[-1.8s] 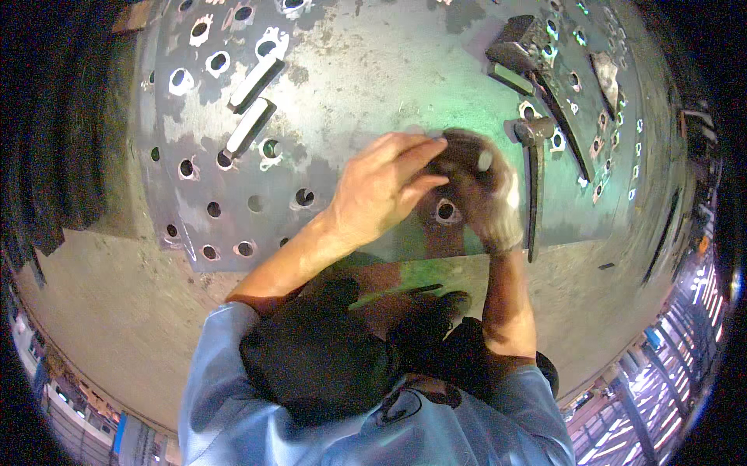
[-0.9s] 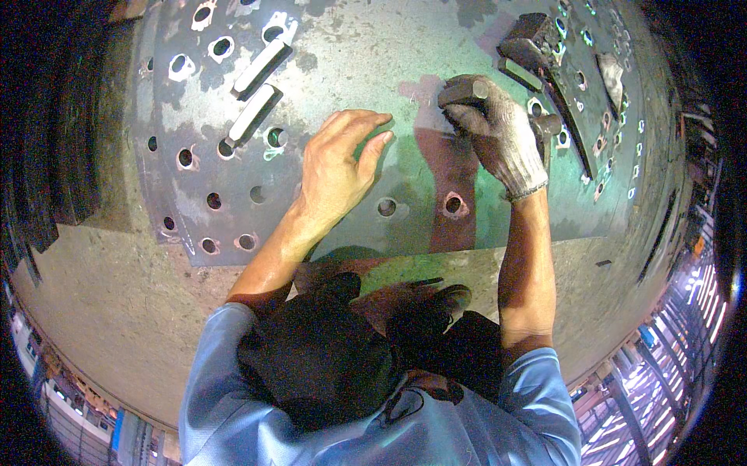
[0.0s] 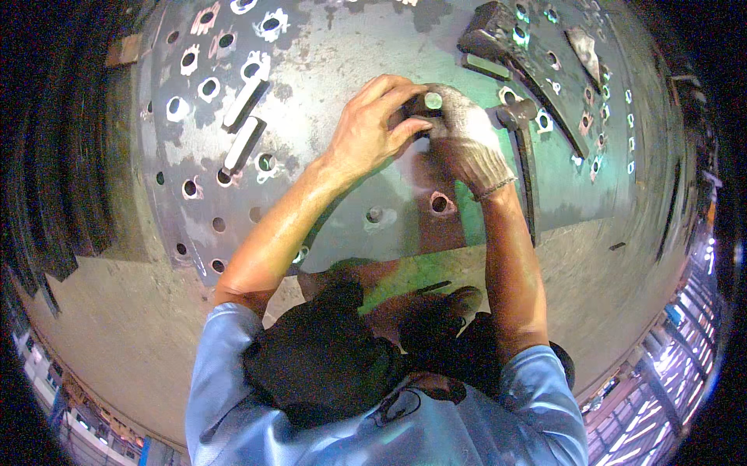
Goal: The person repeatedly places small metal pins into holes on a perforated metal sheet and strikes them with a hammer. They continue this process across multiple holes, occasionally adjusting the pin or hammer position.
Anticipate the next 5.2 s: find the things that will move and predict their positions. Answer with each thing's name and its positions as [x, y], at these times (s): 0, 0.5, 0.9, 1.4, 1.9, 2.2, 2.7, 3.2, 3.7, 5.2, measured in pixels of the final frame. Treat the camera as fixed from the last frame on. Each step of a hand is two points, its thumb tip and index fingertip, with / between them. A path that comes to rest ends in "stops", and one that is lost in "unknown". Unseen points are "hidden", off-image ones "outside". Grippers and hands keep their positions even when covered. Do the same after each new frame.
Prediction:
steel stamping punch: [423, 105] [418, 103] [422, 101] [419, 100] [419, 98] [414, 110] [454, 149] [445, 103] [434, 98] [433, 101]
small steel hammer: [524, 154] [524, 154] [528, 148] [619, 127] [571, 151] [530, 148] stops
left hand: [423, 126]/[419, 91] [418, 119]/[413, 95] [421, 117]/[417, 91] [418, 115]/[414, 92] [423, 111]/[420, 89] [417, 128]/[415, 106] [415, 176]/[414, 151] [360, 147]/[354, 132] [364, 147]/[357, 134] [365, 148]/[359, 136]
right hand: [425, 115]/[421, 95] [466, 127]/[487, 101] [523, 157]/[535, 162] [553, 171]/[575, 145] [547, 145]/[564, 136] [504, 150]/[525, 127] [440, 161]/[439, 132] [440, 117]/[430, 107] [435, 114]/[426, 105] [431, 116]/[421, 103]

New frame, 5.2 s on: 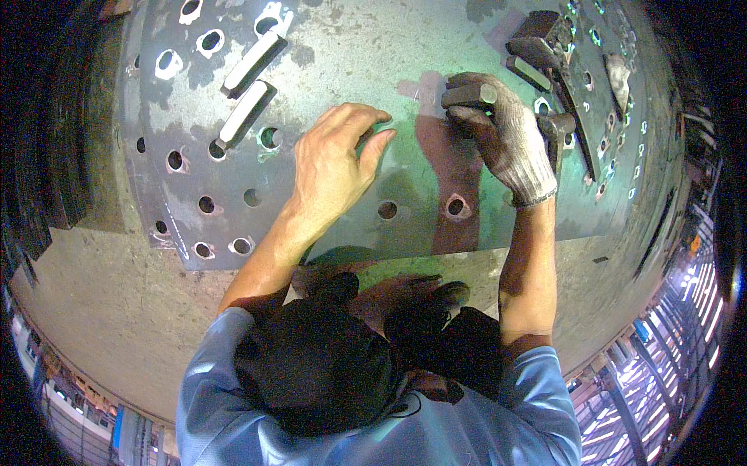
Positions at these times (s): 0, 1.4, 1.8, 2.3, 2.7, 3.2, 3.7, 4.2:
left hand: [388, 134]/[383, 119] [388, 136]/[383, 120] [385, 135]/[383, 120] [386, 135]/[383, 120] [386, 135]/[383, 120] [387, 136]/[382, 121] [387, 136]/[382, 120] [412, 140]/[402, 103]
right hand: [464, 112]/[456, 95] [461, 114]/[459, 88] [470, 114]/[461, 101] [464, 113]/[457, 100] [459, 113]/[457, 95] [453, 113]/[456, 94] [454, 111]/[456, 88] [456, 116]/[469, 79]

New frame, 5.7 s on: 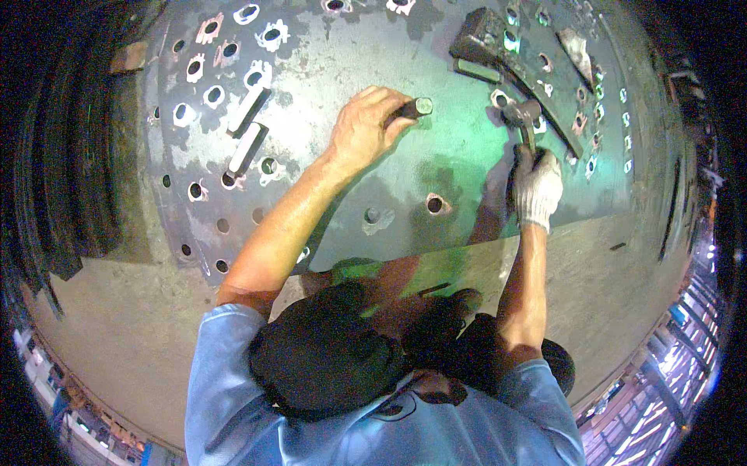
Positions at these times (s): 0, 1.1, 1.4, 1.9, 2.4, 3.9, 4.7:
steel stamping punch: [412, 108] [417, 108] [410, 108] [330, 82] stops
small steel hammer: [529, 144] [609, 175] [561, 146] [540, 143] stops
steel stamping punch: [434, 288] [434, 288] [434, 288] [434, 288] [434, 288] [420, 281] [421, 229]
left hand: [411, 123]/[406, 101] [417, 119]/[414, 101] [410, 115]/[400, 95] [332, 96]/[316, 81] [325, 104]/[311, 88] [248, 140]/[232, 130] [257, 141]/[244, 124]
right hand: [522, 146]/[536, 153] [548, 146]/[566, 120] [541, 129]/[557, 131] [425, 118]/[483, 73] [514, 97]/[557, 87] [429, 273]/[431, 266] [426, 222]/[429, 204]

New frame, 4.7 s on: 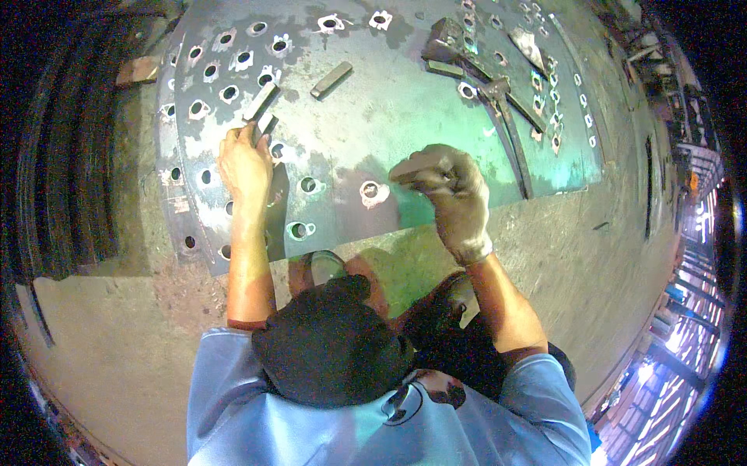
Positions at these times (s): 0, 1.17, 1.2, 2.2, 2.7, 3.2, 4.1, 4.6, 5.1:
steel stamping punch: [258, 133] [249, 131] [250, 129] [353, 144] [415, 121] [413, 101] [410, 100] stops
steel stamping punch: [418, 172] [319, 158] [316, 159] hidden hidden [309, 169] [301, 162] [289, 158] [295, 162]
left hand: [263, 139]/[252, 124] [256, 132]/[245, 126] [254, 133]/[247, 128] [364, 157]/[358, 122] [354, 149]/[352, 129] [323, 164]/[311, 143] [313, 161]/[301, 143] [297, 161]/[287, 143] [390, 125]/[375, 86]
right hand: [420, 175]/[421, 160] [317, 163]/[327, 138] [314, 164]/[325, 139] [354, 177]/[352, 160] [406, 141]/[401, 122] [410, 116]/[407, 101] [409, 116]/[405, 101] [408, 115]/[405, 98] [491, 114]/[516, 107]

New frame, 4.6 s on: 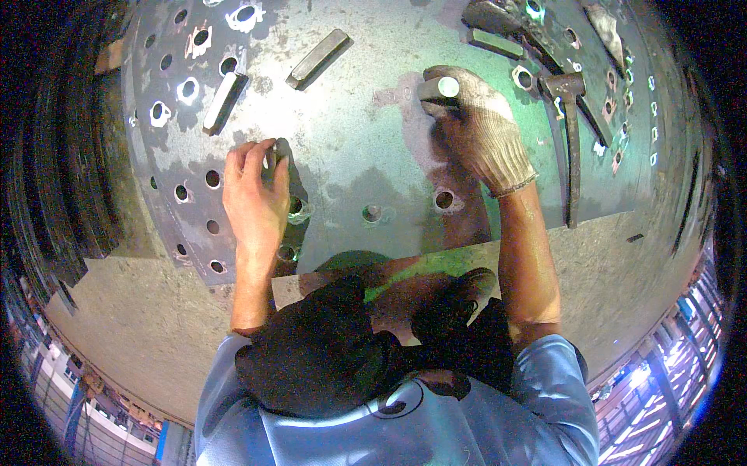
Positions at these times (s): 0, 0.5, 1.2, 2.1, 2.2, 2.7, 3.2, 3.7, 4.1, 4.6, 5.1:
small steel hammer: [572, 129] [568, 123] [567, 123] [558, 147] [564, 155] [527, 149] [515, 159] [521, 147] [514, 144] [552, 139] [544, 132]
steel stamping punch: [438, 90] [433, 89] [429, 88] [433, 87] [433, 87] [433, 87] [433, 86] [435, 83] [424, 75] [419, 140] [464, 144]
steel stamping punch: [271, 163] [272, 180] stops
left hand: [283, 162]/[269, 142] [405, 125]/[384, 67] [425, 109]/[419, 77] [398, 79]/[388, 49] [346, 57]/[337, 37] [436, 112]/[423, 66] [437, 107]/[429, 77] [441, 100]/[433, 75] [444, 103]/[435, 79] [422, 151]/[424, 121] [433, 171]/[436, 134]
right hand: [435, 105]/[433, 79] [551, 113]/[585, 111] [549, 118]/[575, 122] [550, 142]/[533, 144] [558, 144]/[534, 141] [517, 150]/[506, 152] [499, 165]/[494, 167] [501, 159]/[507, 158] [521, 150]/[539, 145] [528, 141]/[548, 117] [450, 159]/[451, 120]

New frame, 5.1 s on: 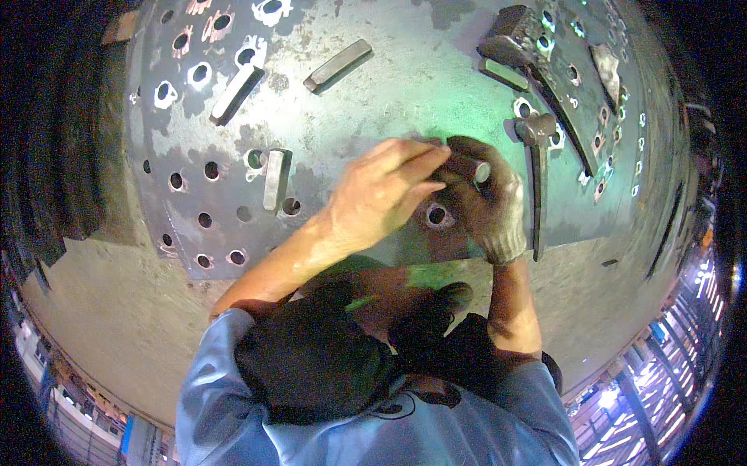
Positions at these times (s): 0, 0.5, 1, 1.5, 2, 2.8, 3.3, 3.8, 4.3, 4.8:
steel stamping punch: [465, 165] [461, 106] [455, 100] [452, 106] [451, 114] [450, 110] [451, 112] [461, 112] [454, 106] [454, 108]
left hand: [433, 187]/[442, 154] [375, 170]/[376, 144] stops
right hand: [448, 177]/[454, 142] [458, 119]/[451, 102] [456, 118]/[446, 107] [456, 124]/[443, 110] [448, 125]/[444, 100] [447, 121]/[443, 99] [445, 126]/[441, 101] [455, 124]/[450, 106] [449, 119]/[445, 100] [448, 121]/[445, 98]

